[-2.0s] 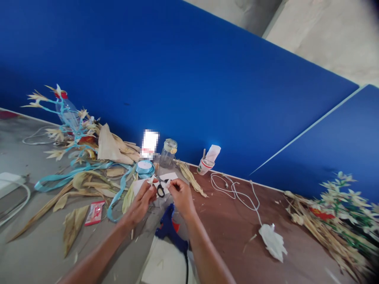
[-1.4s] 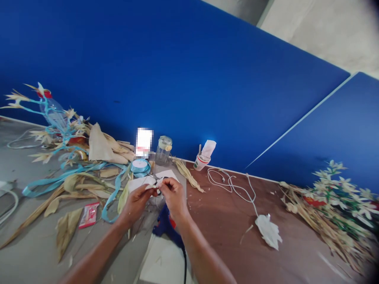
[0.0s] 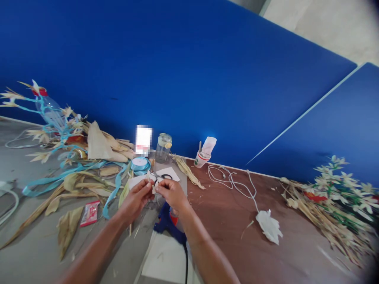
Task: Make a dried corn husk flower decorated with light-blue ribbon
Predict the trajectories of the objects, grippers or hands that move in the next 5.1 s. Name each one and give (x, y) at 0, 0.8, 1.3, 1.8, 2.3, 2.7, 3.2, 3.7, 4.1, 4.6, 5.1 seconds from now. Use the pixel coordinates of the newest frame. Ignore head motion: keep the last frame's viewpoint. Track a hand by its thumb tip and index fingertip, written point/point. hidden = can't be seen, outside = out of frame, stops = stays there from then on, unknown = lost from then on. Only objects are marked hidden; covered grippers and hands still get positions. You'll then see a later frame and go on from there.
blue hot glue gun: (164, 219) (164, 219) (165, 218) (176, 203) (162, 210) stops
small pale corn husk flower piece: (156, 185) (144, 187) (145, 188) (145, 189) (145, 190) stops
left hand: (153, 184)/(154, 184) (149, 182)/(143, 186) (149, 182)/(143, 186) (148, 183)/(143, 187) (149, 182)/(143, 188) (152, 184)/(146, 188) (153, 185)/(148, 189) (152, 184)/(144, 190) stops
right hand: (156, 187)/(158, 190) (162, 207)/(165, 203) (169, 236)/(171, 219) (175, 216)/(172, 205) (158, 221)/(161, 218) (156, 221)/(163, 222) stops

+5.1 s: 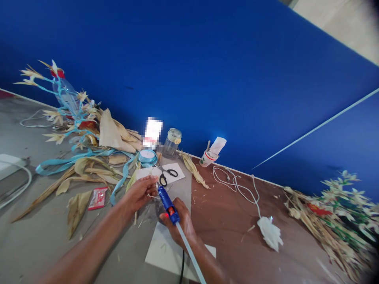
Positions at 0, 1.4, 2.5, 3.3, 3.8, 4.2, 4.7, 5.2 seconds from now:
blue hot glue gun: (168, 204) (176, 200) (175, 209) stops
small pale corn husk flower piece: (156, 183) (155, 180) (160, 181) (161, 182) (166, 176) (167, 174) (165, 177) (164, 178)
left hand: (160, 177)/(153, 182) (158, 176)/(150, 181) (163, 180)/(157, 183) (163, 176)/(159, 182) (164, 177)/(162, 181) (165, 179)/(162, 182) (162, 180)/(162, 183) (163, 179)/(162, 185)
right hand: (162, 213)/(169, 215) (176, 209)/(177, 206) (161, 182)/(162, 186) (165, 181)/(165, 185) (173, 175)/(172, 178) (174, 174)/(173, 178) (171, 175)/(172, 179) (170, 176)/(170, 179)

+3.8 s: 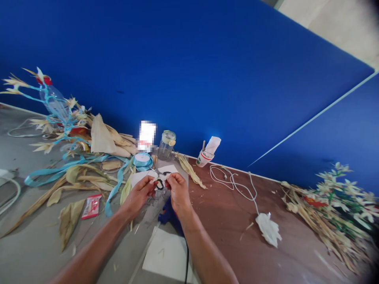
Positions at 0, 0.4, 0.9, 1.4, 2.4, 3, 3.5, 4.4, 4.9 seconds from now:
right hand: (168, 178)/(167, 181) (168, 177)/(167, 181) (165, 178)/(166, 183) (164, 179)/(164, 183) (168, 177)/(163, 179) (158, 186)/(151, 182) (157, 184)/(155, 180) (161, 179)/(157, 178) (156, 182)/(157, 184)

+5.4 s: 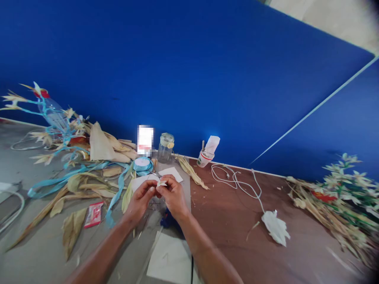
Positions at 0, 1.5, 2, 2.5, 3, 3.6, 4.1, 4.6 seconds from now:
right hand: (158, 185)/(159, 187) (157, 187)/(156, 185) (157, 186)/(158, 183) (155, 191)/(158, 186) (156, 191)/(159, 185) (155, 190)/(158, 185) (169, 180)/(164, 185) (159, 188)/(161, 190)

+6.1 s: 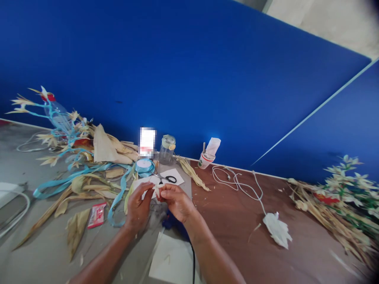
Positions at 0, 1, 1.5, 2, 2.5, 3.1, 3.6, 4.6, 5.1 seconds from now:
right hand: (160, 193)/(161, 196) (154, 197)/(157, 195) (157, 194)/(160, 192) (158, 191)/(161, 193) (164, 188)/(163, 182) (156, 194)/(158, 192) (157, 196)/(160, 194) (164, 186)/(165, 187) (163, 187)/(159, 193)

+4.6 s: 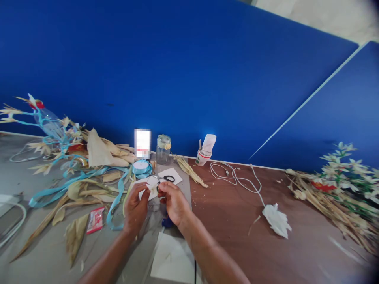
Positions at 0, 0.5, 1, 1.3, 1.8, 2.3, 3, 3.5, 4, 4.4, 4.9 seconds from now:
small pale corn husk flower piece: (152, 189) (150, 191) (152, 190) (153, 191) (152, 189) (153, 189) (150, 184) (157, 185) (163, 189) (143, 178) (132, 175)
left hand: (149, 189)/(149, 188) (145, 192)/(147, 188) (151, 191)/(151, 189) (151, 191)/(150, 188) (153, 189)/(151, 188) (155, 190)/(153, 189) (149, 185)/(147, 184) (154, 188)/(151, 187) (160, 195)/(158, 192) (146, 183)/(143, 182) (135, 178)/(132, 178)
right hand: (160, 187)/(161, 188) (159, 188)/(155, 194) (156, 192)/(157, 193) (156, 193)/(157, 193) (160, 188)/(159, 188) (157, 191)/(159, 189) (163, 184)/(163, 183) (168, 178)/(165, 181) (165, 183)/(167, 185) (176, 176)/(174, 176) (172, 170)/(172, 178)

